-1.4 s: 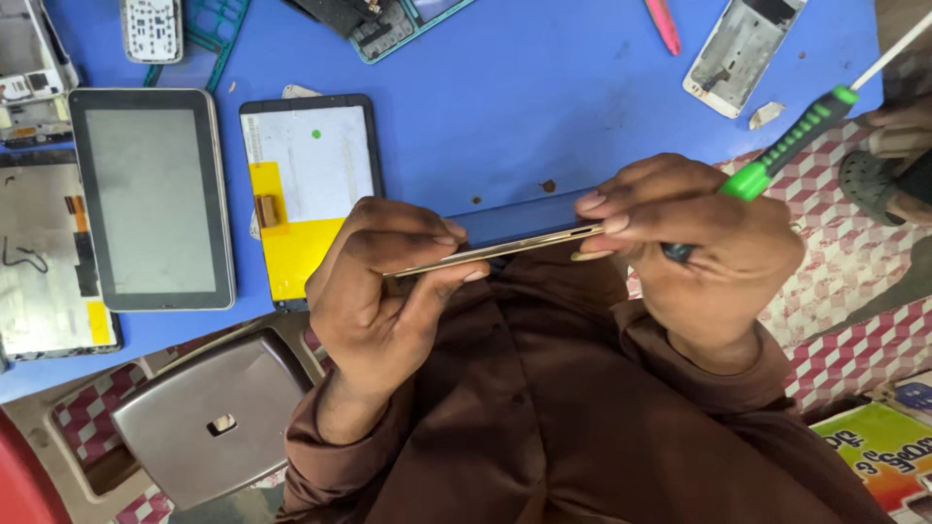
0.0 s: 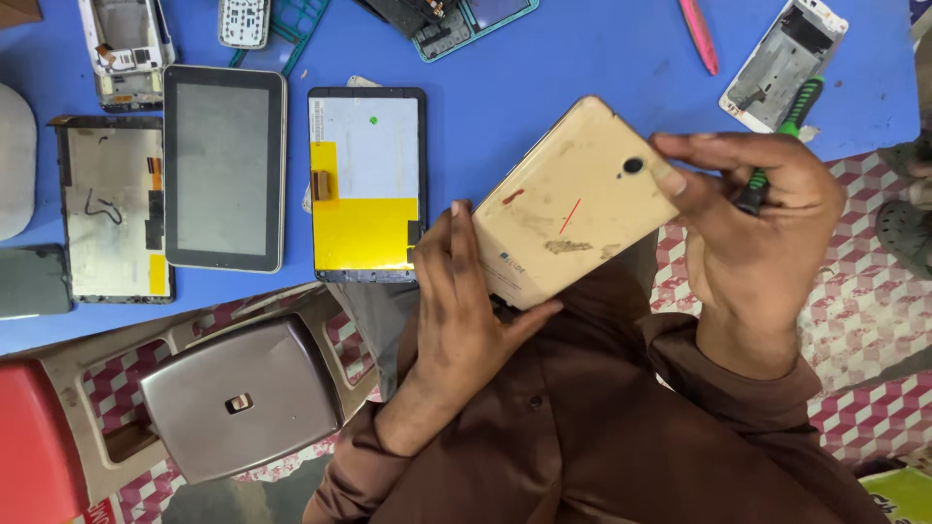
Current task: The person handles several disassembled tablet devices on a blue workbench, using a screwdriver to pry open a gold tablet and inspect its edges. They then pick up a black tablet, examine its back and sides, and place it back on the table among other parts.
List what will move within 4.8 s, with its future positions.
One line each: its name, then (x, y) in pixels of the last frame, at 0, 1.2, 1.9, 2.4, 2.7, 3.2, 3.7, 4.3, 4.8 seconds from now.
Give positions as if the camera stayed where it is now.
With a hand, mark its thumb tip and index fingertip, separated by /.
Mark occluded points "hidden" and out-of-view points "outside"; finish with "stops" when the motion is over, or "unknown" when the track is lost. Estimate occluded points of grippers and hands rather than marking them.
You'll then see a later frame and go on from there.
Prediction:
gold tablet: (571, 201) (137, 337) (137, 233) (211, 188) (204, 199) (180, 205) (179, 206) (195, 180) (194, 178)
green and black screwdriver: (786, 128) hidden (642, 145) (641, 127) (644, 148) (650, 147) (622, 116) (615, 100) (637, 77)
left hand: (553, 307)/(454, 208) (102, 460)/(190, 308) (113, 300)/(171, 297) (178, 250)/(183, 270) (190, 249)/(138, 265) (276, 257)/(114, 235) (273, 249)/(105, 233) (271, 235)/(121, 205) (257, 275)/(178, 207)
right hand: (667, 175)/(700, 151) (644, 122)/(631, 121) (591, 129)/(595, 128) (578, 130)/(584, 137) (596, 136)/(601, 140) (606, 144)/(615, 140) (573, 139)/(588, 139) (544, 134)/(564, 142) (554, 139)/(561, 142)

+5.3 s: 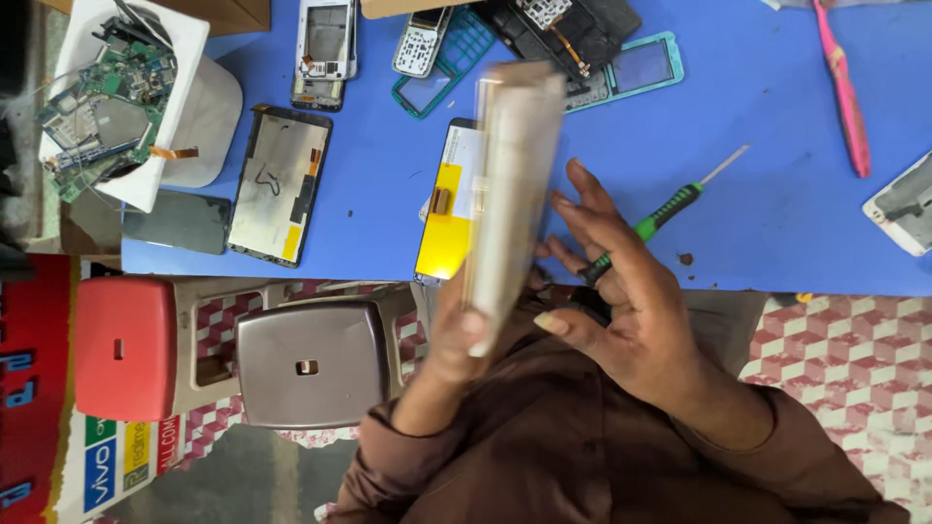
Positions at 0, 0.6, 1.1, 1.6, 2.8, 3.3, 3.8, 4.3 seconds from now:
gold tablet: (498, 204) (704, 203) (688, 207) (680, 230) (706, 185) (739, 191) (897, 248) outside
silver-edged tablet: (521, 204) (711, 190) (682, 179) (665, 190) (681, 153) (690, 154) (868, 210) (884, 309)
cracked black-framed tablet screen: (280, 185) (280, 185) (280, 185) (321, 188) (372, 214) (454, 213) (360, 219) (354, 207)
left hand: (486, 318)/(522, 225) (665, 355)/(627, 229) (380, 249)/(305, 210) (296, 289)/(262, 256) (280, 314)/(285, 308) (367, 297)/(367, 290) (301, 289)/(302, 286) (310, 271)/(302, 262)
right hand: (549, 322)/(575, 204) (650, 292)/(713, 218) (690, 231)/(722, 183) (706, 237)/(713, 192) (734, 219)/(774, 160) (746, 226)/(776, 180) outside outside

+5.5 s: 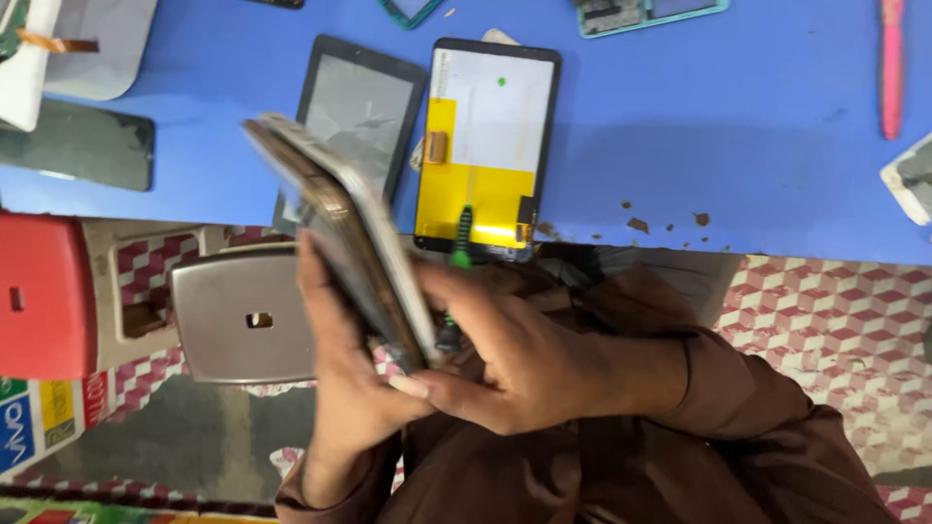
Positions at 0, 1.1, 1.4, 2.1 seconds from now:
gold tablet: (338, 247) (179, 174) (194, 159) (194, 114)
silver-edged tablet: (364, 233) (219, 177) (235, 163) (242, 137)
green and black screwdriver: (462, 255) (661, 243) (748, 258) (706, 237)
tablet display panel with yellow tape: (485, 150) (561, 130) (646, 148) (657, 146)
left hand: (458, 370)/(296, 237) (248, 246)/(79, 182) (254, 231)/(98, 153) (277, 199)/(195, 149)
right hand: (427, 378)/(415, 268) (603, 235)/(560, 208) (682, 228)/(646, 210) (627, 262)/(633, 240)

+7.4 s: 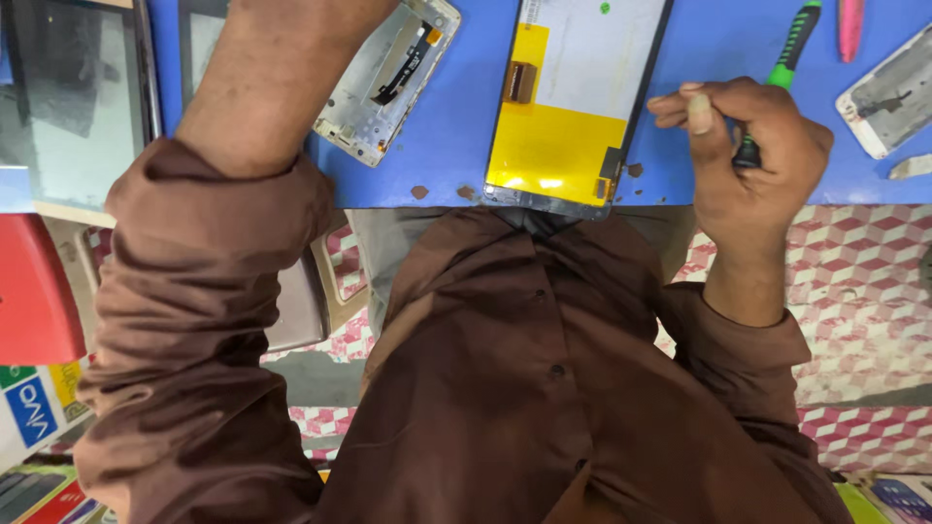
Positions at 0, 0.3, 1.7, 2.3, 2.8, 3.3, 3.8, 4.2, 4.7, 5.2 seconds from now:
green and black screwdriver: (786, 65) (765, 83) hidden hidden hidden (651, 181) (711, 111) (750, 86) stops
black RCA tablet back cover: hidden hidden (422, 175) (682, 270) (582, 237) (447, 161) (466, 149) (488, 136) (506, 96) (571, 110)
right hand: (693, 97)/(693, 104) (640, 129)/(662, 107) (713, 51)/(685, 6) (703, 220)/(706, 177) (673, 251)/(683, 208) (624, 240)/(646, 165) (636, 176)/(677, 111) (694, 164)/(771, 100) (647, 234)/(671, 198) (621, 226)/(651, 178)

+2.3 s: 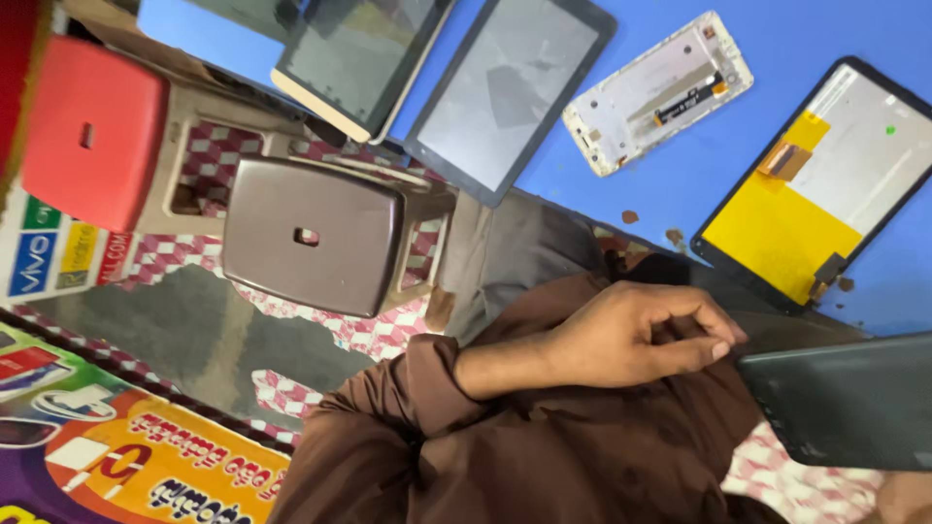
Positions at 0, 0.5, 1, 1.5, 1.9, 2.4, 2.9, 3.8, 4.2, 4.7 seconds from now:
tablet display panel with yellow tape: (815, 182) (815, 182) (815, 182) (815, 182) (815, 182) (815, 182) hidden hidden hidden outside
black RCA tablet back cover: (859, 405) (826, 333) (742, 212) (758, 211) (784, 209) (824, 184) (856, 221) (879, 241) (875, 238) outside
left hand: (712, 356)/(709, 348) (732, 448)/(734, 289) (706, 322)/(652, 195) (705, 309)/(688, 196) (729, 324)/(726, 184) (769, 297)/(772, 163) (757, 315)/(795, 232) (747, 293)/(817, 240) (747, 284)/(819, 241) (880, 349)/outside
right hand: (904, 369)/(930, 332) (869, 384)/(899, 350) (845, 354)/(894, 297) (890, 303)/outside (931, 316)/outside (874, 358)/(927, 337) (854, 340)/(925, 311) (838, 321)/(881, 314) (835, 314)/(872, 303) outside

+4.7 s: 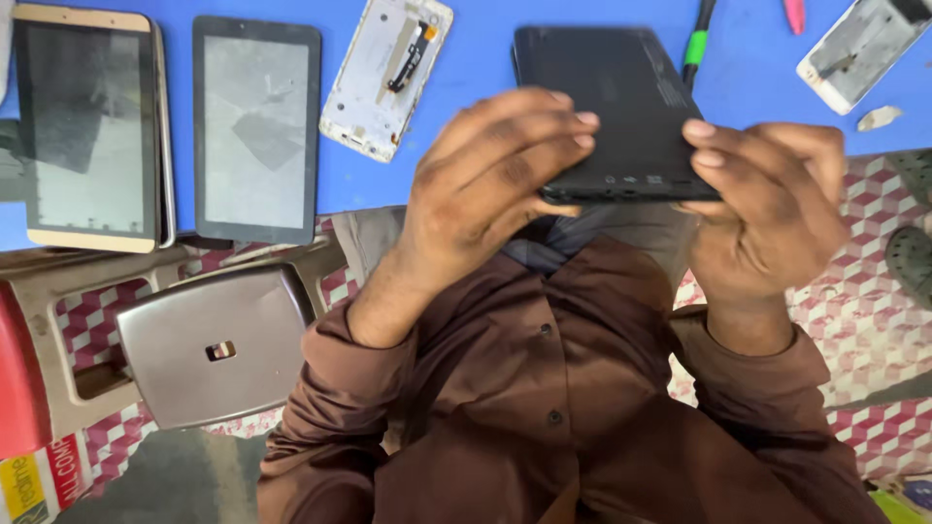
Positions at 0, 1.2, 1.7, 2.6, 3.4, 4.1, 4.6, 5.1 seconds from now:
tablet display panel with yellow tape: (612, 131) (582, 159) (456, 205) hidden (520, 172) (474, 172) (502, 165) (519, 161)
black RCA tablet back cover: (612, 114) (589, 122) (455, 182) (460, 155) (559, 159) (621, 164) (518, 166) (527, 163)
left hand: (568, 211)/(579, 135) (510, 182)/(520, 128) (324, 192)/(344, 157) (305, 246)/(412, 56) (446, 181)/(531, 132) (365, 158)/(491, 105) (455, 215)/(497, 93) (499, 349)/(491, 108)
right hand: (674, 168)/(702, 149) (771, 152)/(763, 100) (624, 147)/(617, 106) (554, 247)/(595, 166) (555, 313)/(580, 177) (669, 285)/(619, 180) (525, 323)/(554, 182) (529, 351)/(554, 230)

